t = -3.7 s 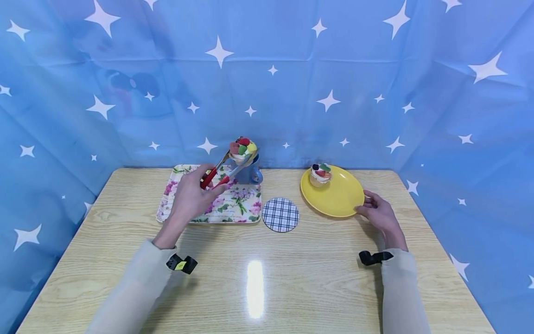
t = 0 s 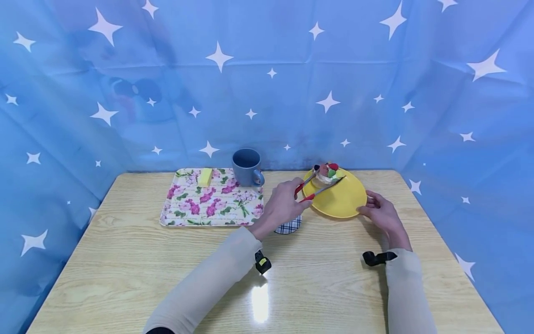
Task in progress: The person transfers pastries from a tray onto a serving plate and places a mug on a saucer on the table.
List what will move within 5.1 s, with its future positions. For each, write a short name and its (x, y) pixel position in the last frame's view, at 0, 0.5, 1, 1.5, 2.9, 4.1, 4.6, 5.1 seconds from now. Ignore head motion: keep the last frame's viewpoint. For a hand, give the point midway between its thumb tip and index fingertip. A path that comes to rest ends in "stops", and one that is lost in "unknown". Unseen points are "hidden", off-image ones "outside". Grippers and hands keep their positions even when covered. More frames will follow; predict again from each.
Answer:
metal tongs with red grips: (312, 187) (322, 189) (332, 190) (336, 190) (337, 193) stops
fruit cupcake with red, green and yellow topping: (329, 174) (338, 176) (347, 177) (351, 178) (350, 183) stops
left hand: (316, 194) (326, 195) (335, 195) (340, 194) (340, 194) (339, 196) (338, 199) (335, 203)

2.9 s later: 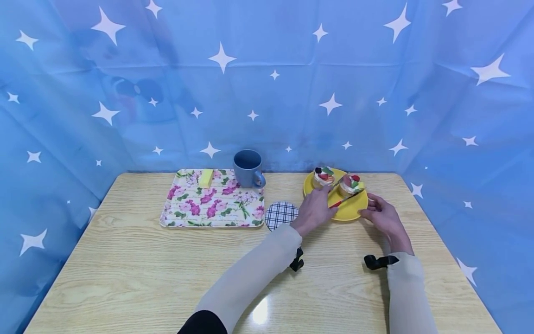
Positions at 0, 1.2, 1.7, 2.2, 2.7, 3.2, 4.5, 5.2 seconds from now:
metal tongs with red grips: (338, 196) (339, 196) (339, 197) (337, 199) (329, 199) (316, 201) (279, 199) (254, 194)
left hand: (342, 197) (340, 199) (339, 202) (337, 206) (328, 208) (316, 207) (279, 205) (259, 201)

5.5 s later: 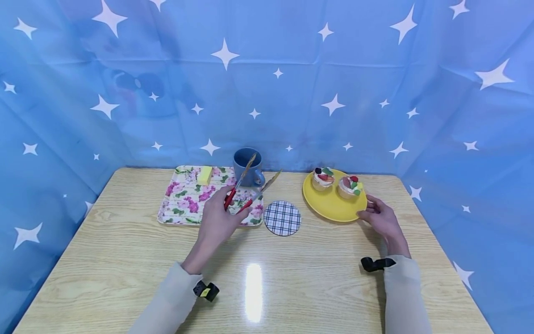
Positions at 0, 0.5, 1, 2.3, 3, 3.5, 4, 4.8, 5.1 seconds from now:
metal tongs with red grips: (245, 190) (231, 187) (217, 186) (195, 187) stops
small yellow rectangular cake: (204, 175) (204, 175) (204, 175) (204, 175) (204, 175) (204, 174) (204, 174) (208, 167) (210, 165)
left hand: (249, 198) (235, 196) (222, 193) (196, 195) (194, 198) (194, 200) (194, 200) (195, 197) (197, 196)

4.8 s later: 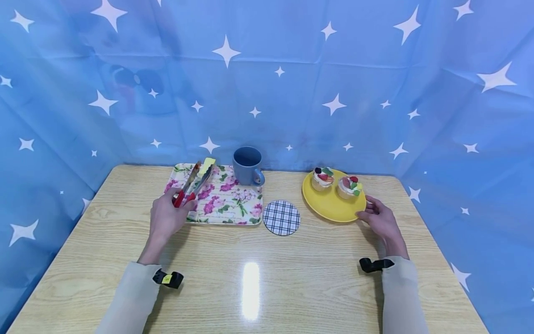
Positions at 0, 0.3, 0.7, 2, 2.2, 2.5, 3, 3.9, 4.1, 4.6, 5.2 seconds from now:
metal tongs with red grips: (192, 186) (193, 185) (194, 183) (210, 179) (214, 178) (220, 179) (229, 181) (249, 185) (253, 188) (267, 193) (279, 200)
small yellow rectangular cake: (208, 165) (210, 164) (212, 160) (229, 155) (234, 154) (240, 155) (251, 157) (271, 164) (275, 166) (288, 172) (300, 181)
left hand: (194, 196) (196, 194) (197, 192) (213, 188) (217, 188) (222, 189) (233, 191) (252, 196) (255, 198) (268, 202) (280, 209)

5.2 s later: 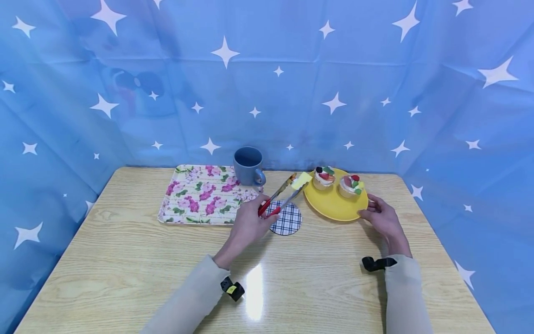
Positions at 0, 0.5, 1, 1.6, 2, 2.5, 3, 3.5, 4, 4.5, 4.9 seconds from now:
metal tongs with red grips: (280, 199) (291, 205) (300, 208) (307, 209) (310, 208) (310, 206) (311, 208) (312, 210) (321, 213) (325, 215) (328, 217)
small yellow rectangular cake: (301, 181) (312, 189) (320, 193) (326, 196) (329, 196) (326, 195) (328, 197) stops
left hand: (282, 209) (292, 214) (300, 216) (307, 217) (310, 216) (311, 214) (312, 217) (311, 221) (320, 221) (324, 221) (326, 224)

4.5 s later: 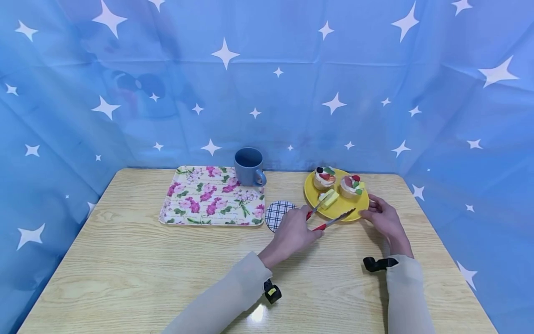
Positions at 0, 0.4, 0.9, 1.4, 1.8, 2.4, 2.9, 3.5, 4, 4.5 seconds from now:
metal tongs with red grips: (325, 215) (328, 217) (333, 221) (335, 225) (336, 223) (328, 217) (311, 208) (290, 198) (271, 196) (255, 196)
left hand: (325, 222) (327, 224) (333, 230) (335, 232) (336, 234) (329, 224) (313, 214) (291, 206) (274, 203) (259, 202)

